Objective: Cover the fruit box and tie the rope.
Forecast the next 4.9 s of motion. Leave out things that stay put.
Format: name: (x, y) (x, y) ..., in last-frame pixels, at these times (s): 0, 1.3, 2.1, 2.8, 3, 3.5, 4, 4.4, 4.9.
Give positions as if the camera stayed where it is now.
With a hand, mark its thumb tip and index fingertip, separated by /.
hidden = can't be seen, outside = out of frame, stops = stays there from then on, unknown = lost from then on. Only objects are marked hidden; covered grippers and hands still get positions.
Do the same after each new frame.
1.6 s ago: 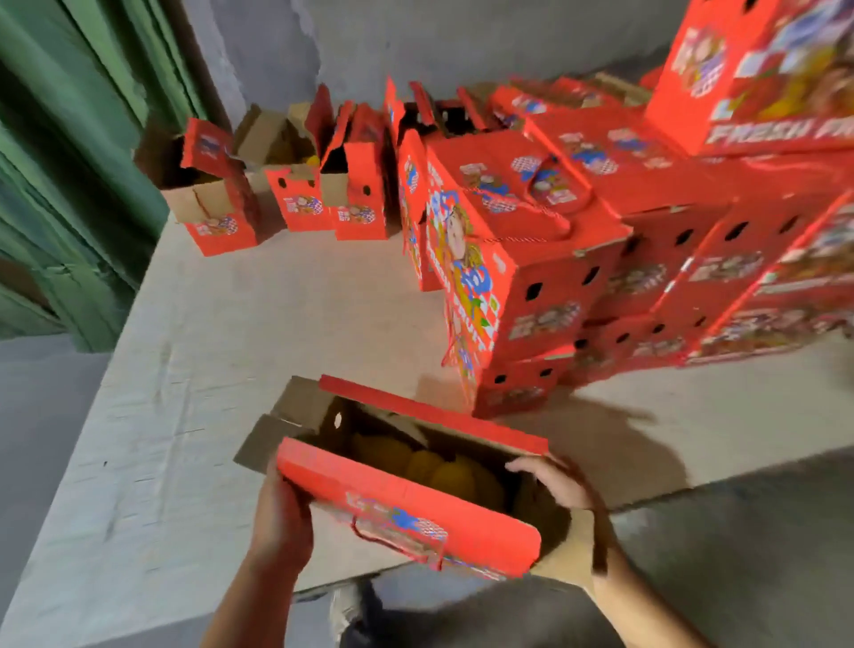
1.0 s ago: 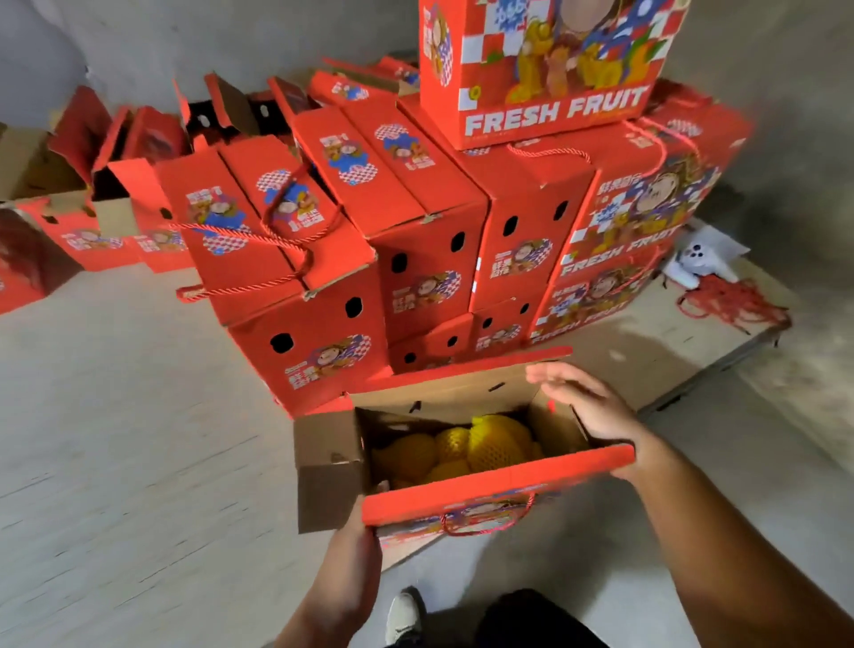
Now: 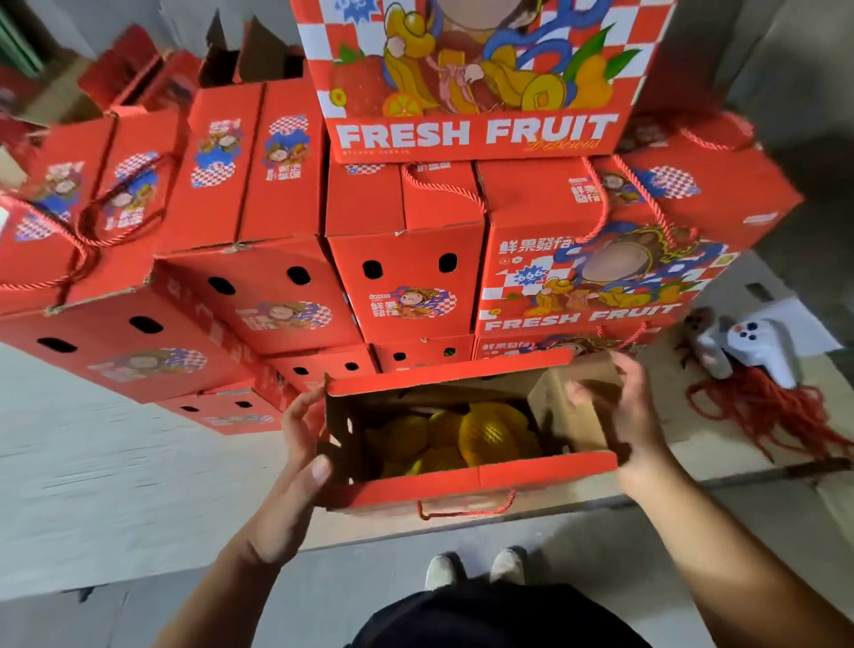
red fruit gift box with rope handles: (467, 448) (467, 482) (461, 459) (462, 458) (459, 447) (451, 449) (453, 448) (442, 459) (444, 458)
left hand: (329, 411)/(333, 392) (380, 472)/(395, 432) (374, 445)/(363, 387) (314, 423)/(362, 391) (317, 445)/(363, 397) (368, 443)/(357, 393) (384, 445)/(312, 400) (379, 457)/(319, 386) (417, 428)/(399, 374)
right hand: (577, 375)/(599, 355) (528, 429)/(544, 365) (563, 450)/(540, 411) (610, 452)/(577, 454) (625, 425)/(586, 425) (539, 394)/(558, 376) (512, 368)/(520, 339) (470, 425)/(486, 366) (463, 424)/(477, 366)

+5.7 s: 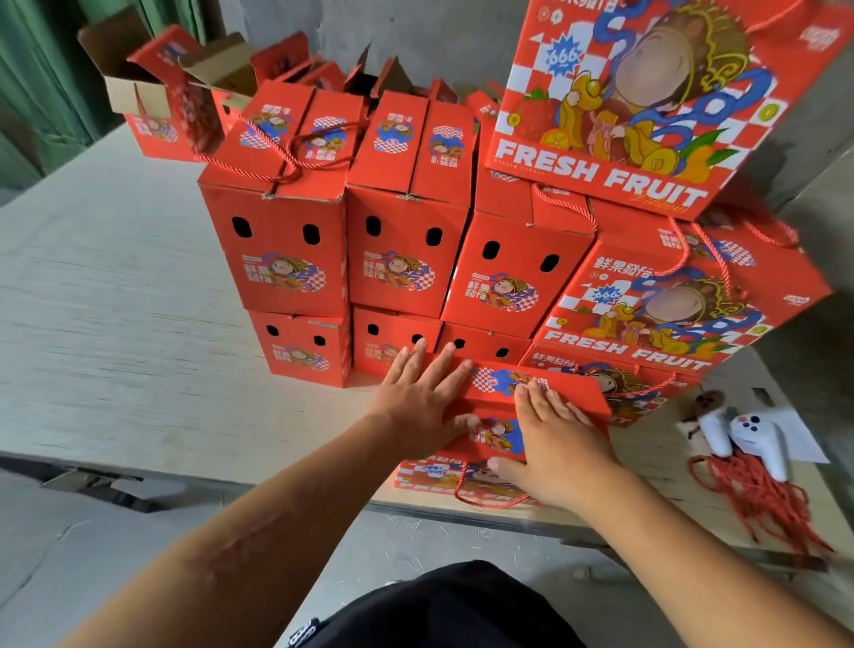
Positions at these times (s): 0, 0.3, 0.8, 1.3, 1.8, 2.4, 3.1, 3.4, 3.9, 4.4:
red fruit gift box with rope handles: (496, 432) (496, 432) (500, 435) (501, 432) (501, 432) (506, 428) (503, 423) (504, 423) (510, 435) (515, 436)
left hand: (478, 415)/(466, 355) (469, 389)/(467, 354) (476, 367)/(462, 356) (483, 376)/(463, 358) (481, 367)/(471, 350) (477, 388)/(466, 357) (479, 466)/(475, 385) (476, 476)/(462, 400) (472, 501)/(467, 419) (477, 498)/(477, 413)
right hand: (486, 450)/(523, 375) (481, 495)/(506, 418) (480, 460)/(520, 386) (484, 473)/(532, 404) (488, 480)/(537, 411) (492, 467)/(536, 412) (476, 467)/(524, 381) (476, 460)/(519, 382) (514, 428)/(500, 359) (518, 422)/(483, 357)

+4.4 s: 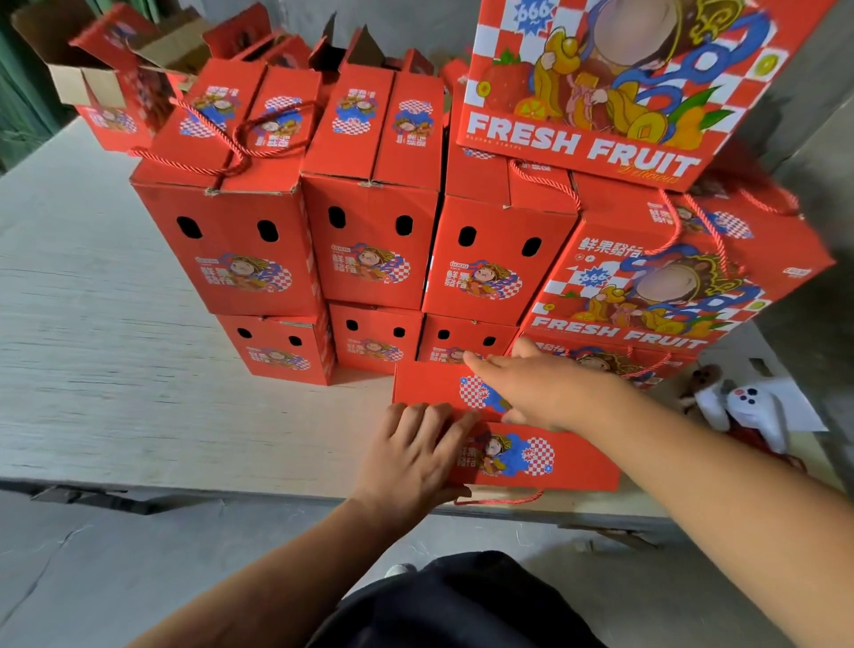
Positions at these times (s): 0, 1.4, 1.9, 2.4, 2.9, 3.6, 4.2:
red fruit gift box with rope handles: (504, 430) (485, 421) (481, 419) (481, 421) (495, 423) (498, 412) (495, 435)
left hand: (467, 497)/(463, 409) (432, 372)/(398, 344) (407, 371)/(391, 346) (403, 373)/(413, 354) (416, 369)/(429, 369) (425, 360)/(406, 333) (483, 383)/(456, 381)
right hand: (508, 416)/(468, 348) (489, 408)/(519, 358) (538, 413)/(569, 365) (521, 396)/(539, 352) (564, 379)/(563, 391) (582, 372)/(577, 395) (513, 443)/(512, 465)

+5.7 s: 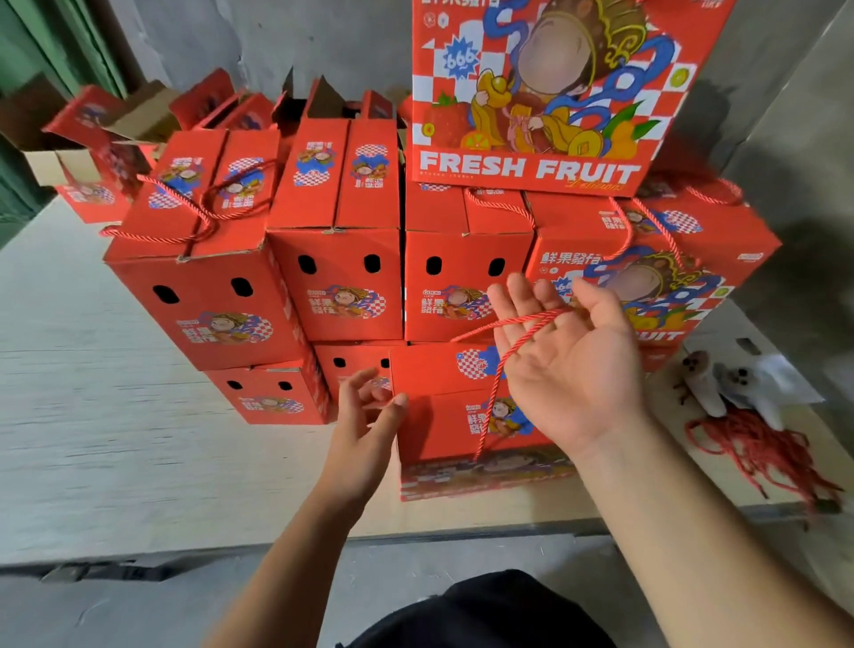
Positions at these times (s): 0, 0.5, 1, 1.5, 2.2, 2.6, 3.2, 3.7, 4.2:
red fruit gift box with rope handles: (474, 421) (466, 440) (482, 440) (489, 426) (301, 32) (214, 43) (218, 73) stops
left hand: (404, 394)/(390, 371) (397, 398)/(391, 394) (381, 421)/(396, 414) (354, 457)/(377, 429) outside outside (3, 136)/(40, 120) (18, 240)/(24, 217) (48, 322)/(60, 280)
right hand: (551, 287)/(531, 295) (520, 309)/(493, 315) (563, 385)/(562, 403) (569, 377)/(566, 351) outside outside (57, 219)/(26, 92) (24, 268)/(35, 218) (56, 246)/(66, 223)

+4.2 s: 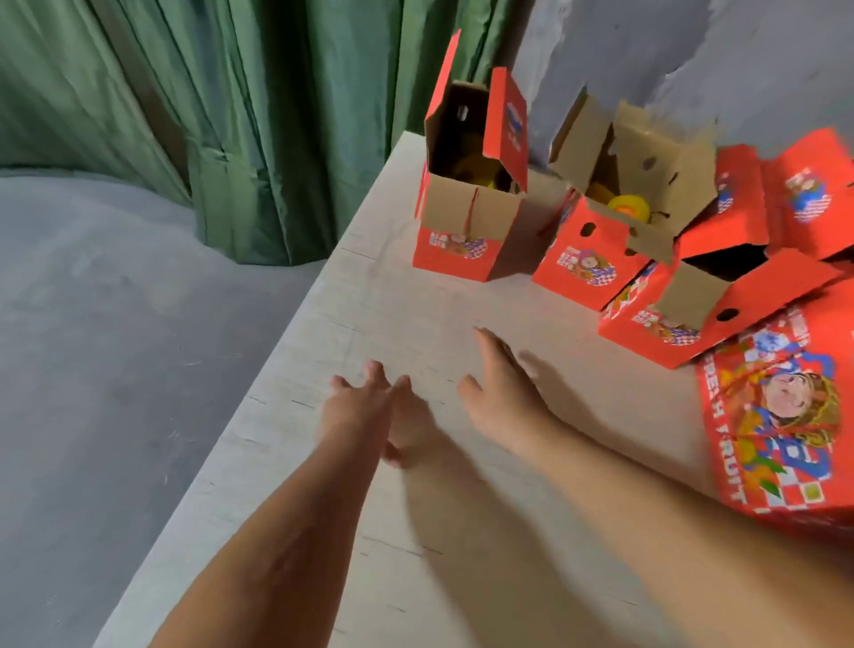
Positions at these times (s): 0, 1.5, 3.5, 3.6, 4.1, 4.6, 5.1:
red fruit gift box with rope handles: (470, 180) outside outside outside outside outside outside
left hand: (392, 467)/(403, 383) outside outside outside outside outside outside
right hand: (470, 376)/(476, 327) outside outside outside outside unknown

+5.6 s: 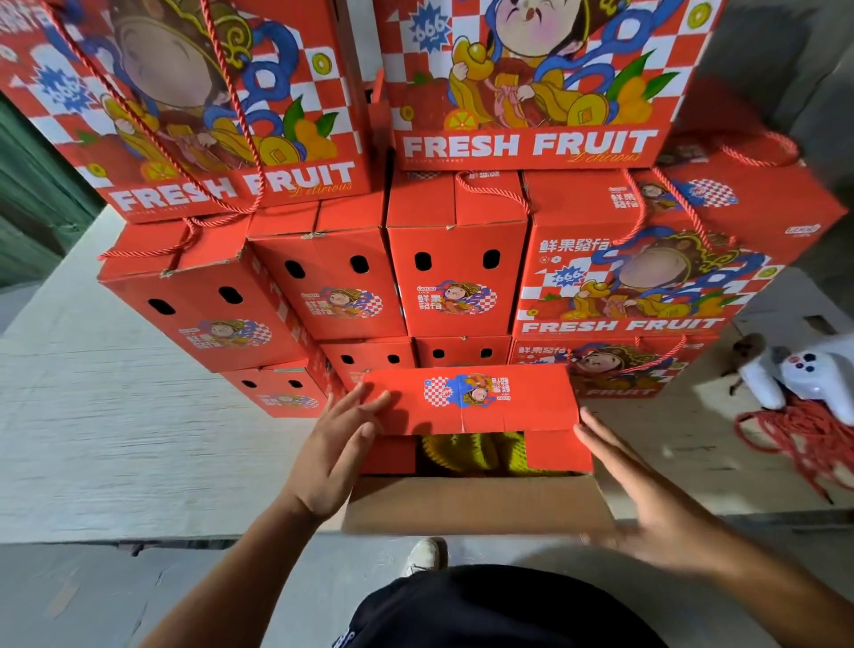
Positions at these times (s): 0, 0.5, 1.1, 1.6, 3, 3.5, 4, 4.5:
left hand: (369, 419)/(394, 422) (463, 493)/(446, 414) (459, 490)/(438, 396) (459, 493)/(426, 421) (462, 491)/(449, 408) (453, 486)/(451, 419) (465, 486)/(448, 415) (472, 492)/(442, 405)
right hand: (575, 526)/(572, 423) (507, 502)/(526, 417) (506, 491)/(508, 404) (494, 492)/(511, 415) (507, 410)/(483, 357) (502, 390)/(488, 356) (506, 404)/(491, 358) (507, 405)/(490, 358)

